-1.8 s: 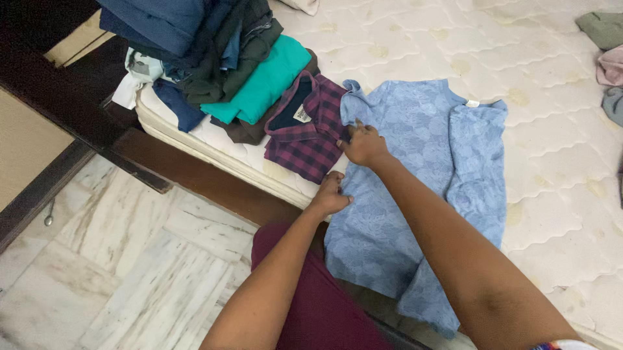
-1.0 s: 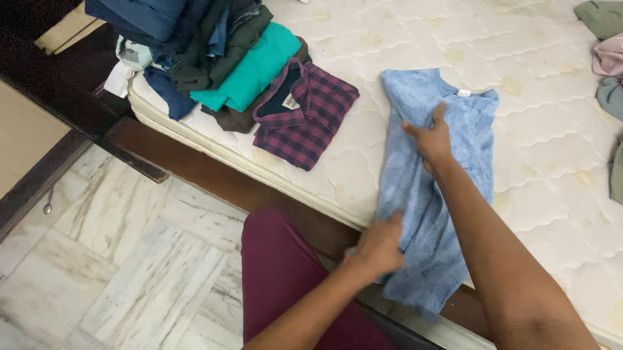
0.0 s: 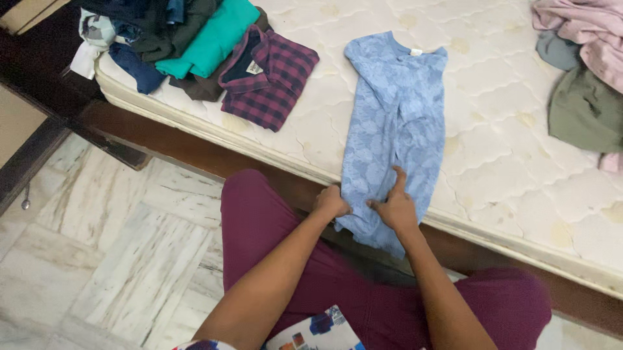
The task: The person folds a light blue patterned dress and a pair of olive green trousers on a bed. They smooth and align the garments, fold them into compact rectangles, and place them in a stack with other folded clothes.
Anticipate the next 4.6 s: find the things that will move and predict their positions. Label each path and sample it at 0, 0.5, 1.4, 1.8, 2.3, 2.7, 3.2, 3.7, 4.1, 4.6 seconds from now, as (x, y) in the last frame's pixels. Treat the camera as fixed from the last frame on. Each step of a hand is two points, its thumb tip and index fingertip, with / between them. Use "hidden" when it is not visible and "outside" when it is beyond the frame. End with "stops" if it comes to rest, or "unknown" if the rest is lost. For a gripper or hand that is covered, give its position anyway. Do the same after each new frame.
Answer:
light blue patterned dress: (394, 141) (393, 139) (393, 140) (393, 132) (391, 136) (390, 144) (393, 143) (392, 147) (395, 138) (389, 155)
left hand: (350, 212)/(336, 195) (337, 237)/(334, 234) (334, 227)/(331, 222) (332, 220)/(330, 214) (356, 187)/(351, 185) (348, 206)/(333, 197) (341, 196)/(327, 183) (362, 152)/(341, 137) (359, 170)/(350, 164) (341, 193)/(333, 184)
right hand: (369, 205)/(397, 169) (377, 225)/(404, 188) (381, 241)/(394, 184) (383, 239)/(394, 182) (399, 209)/(408, 213) (394, 236)/(399, 226) (407, 219)/(415, 219) (425, 176)/(437, 179) (425, 185)/(428, 192) (422, 216)/(426, 221)

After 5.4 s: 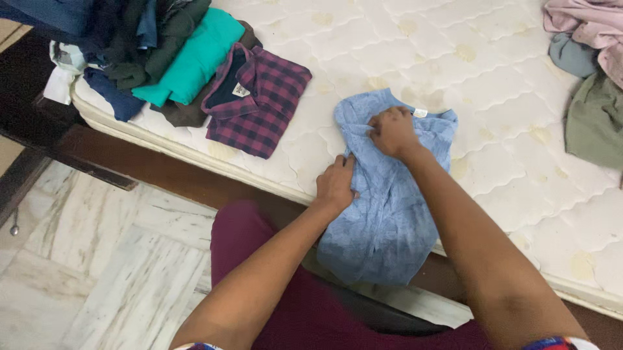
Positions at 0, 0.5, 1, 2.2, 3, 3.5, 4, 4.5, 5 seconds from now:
light blue patterned dress: (387, 187) (390, 189) (393, 185) (388, 181) (392, 181) (393, 174) (393, 174) (390, 181) (403, 147)
left hand: (358, 196)/(352, 155) (367, 191)/(365, 135) (373, 183)/(374, 137) (422, 161)/(417, 128) (379, 149)/(349, 151) (361, 146)/(351, 127) (373, 132)/(345, 101) (374, 121)/(363, 107) (391, 47)/(378, 37)
right hand: (371, 134)/(372, 126) (423, 108)/(428, 113) (427, 150)/(442, 124) (425, 142)/(422, 122) (383, 124)/(388, 120) (367, 181)/(369, 181) (414, 156)/(426, 141) (428, 139)/(433, 136) (464, 72)/(474, 66)

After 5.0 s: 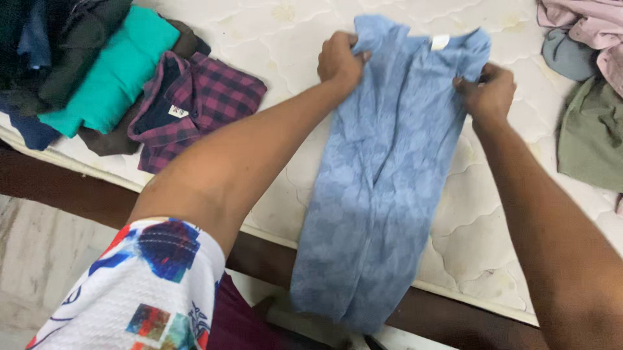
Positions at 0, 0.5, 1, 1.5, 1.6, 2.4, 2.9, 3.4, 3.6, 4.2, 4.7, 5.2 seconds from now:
light blue patterned dress: (385, 170) (383, 184) (381, 191) (375, 197) (376, 192) (370, 201) (381, 169) (384, 174) (380, 175) (377, 181) (375, 187) (379, 176)
left hand: (368, 54)/(353, 40) (347, 127)/(319, 101) (346, 220)/(337, 194) (323, 261)/(324, 253) (322, 265)/(323, 252) (288, 291)/(307, 291) (325, 210)/(308, 190) (317, 230)/(310, 212) (313, 232)/(306, 215) (307, 248)/(302, 222) (315, 271)/(339, 245) (312, 243)/(342, 224)
right hand: (457, 82)/(469, 76) (446, 142)/(467, 136) (397, 223)/(431, 186) (372, 334)/(388, 274) (372, 341)/(379, 283) (400, 341)/(374, 319) (414, 239)/(419, 243) (405, 261)/(423, 252) (411, 266)/(428, 261) (410, 279)/(423, 274) (382, 297)/(373, 254) (377, 277)/(381, 243)

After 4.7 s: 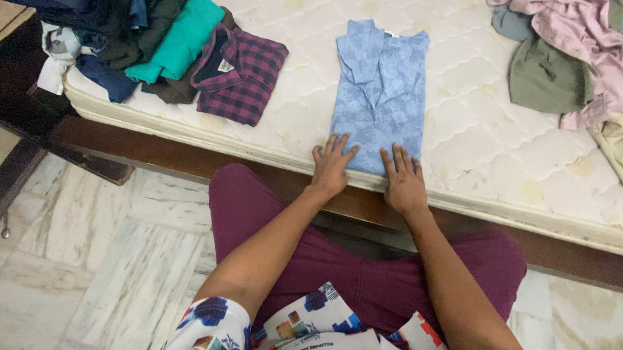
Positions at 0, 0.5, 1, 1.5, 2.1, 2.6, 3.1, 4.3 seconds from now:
light blue patterned dress: (381, 99) (382, 96) (381, 109) (381, 138) (380, 123) (380, 123) (388, 124) (386, 118)
left hand: (341, 173)/(358, 148) (335, 160)/(356, 144) (337, 176)/(349, 172) (343, 153)/(349, 149) (349, 122)/(341, 107) (342, 111)/(337, 87) (366, 107)/(339, 84) (361, 107)/(360, 84)
right hand: (392, 185)/(383, 149) (387, 174)/(388, 148) (407, 185)/(390, 175) (396, 171)/(390, 156) (391, 139)/(391, 136) (383, 99)/(378, 96) (358, 76)/(352, 60) (362, 89)/(358, 73)

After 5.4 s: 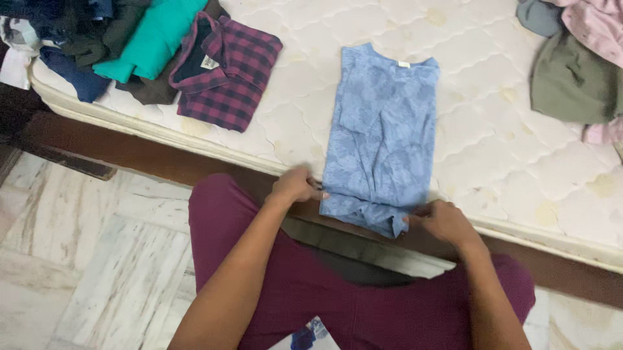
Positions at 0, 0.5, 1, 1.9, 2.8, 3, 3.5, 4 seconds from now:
light blue patterned dress: (382, 138) (380, 150) (382, 158) (387, 126) (386, 136) (390, 162) (389, 141) (392, 141)
left hand: (325, 201)/(311, 188) (330, 208)/(328, 196) (330, 206)/(317, 190) (338, 127)/(323, 122) (344, 178)/(352, 173) (348, 201)/(341, 190) (365, 89)/(360, 78) (385, 143)/(390, 116)
right hand: (408, 217)/(420, 214) (401, 240)/(403, 218) (428, 225)/(425, 220) (452, 143)/(453, 144) (408, 184)/(384, 168) (411, 210)/(396, 191) (424, 121)/(429, 109) (416, 117)/(416, 109)

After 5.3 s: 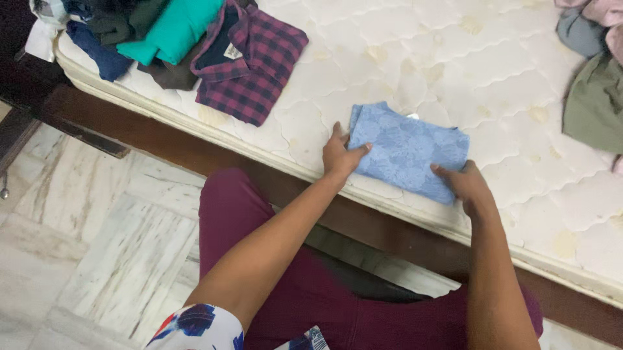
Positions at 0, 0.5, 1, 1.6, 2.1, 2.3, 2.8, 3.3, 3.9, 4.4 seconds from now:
light blue patterned dress: (409, 152) (376, 128) (222, 63) (244, 68) (252, 82) stops
pale pink garment: (599, 17) (599, 17) (599, 17) (599, 17) (599, 17) (599, 17) (599, 17) outside outside outside
left hand: (369, 147)/(331, 123) (334, 142)/(301, 99) (244, 117)/(184, 84) (260, 107)/(250, 62) (259, 97)/(248, 68) (322, 113)/(325, 77) (401, 154)/(423, 131) (391, 169)/(432, 123) stops
right hand: (434, 168)/(451, 166) (417, 137)/(430, 121) (280, 44)/(277, 10) (264, 78)/(259, 56) (331, 116)/(329, 86) (405, 138)/(412, 114) (569, 178)/(578, 168) outside (600, 143)/(619, 141) (534, 136)/(536, 134)

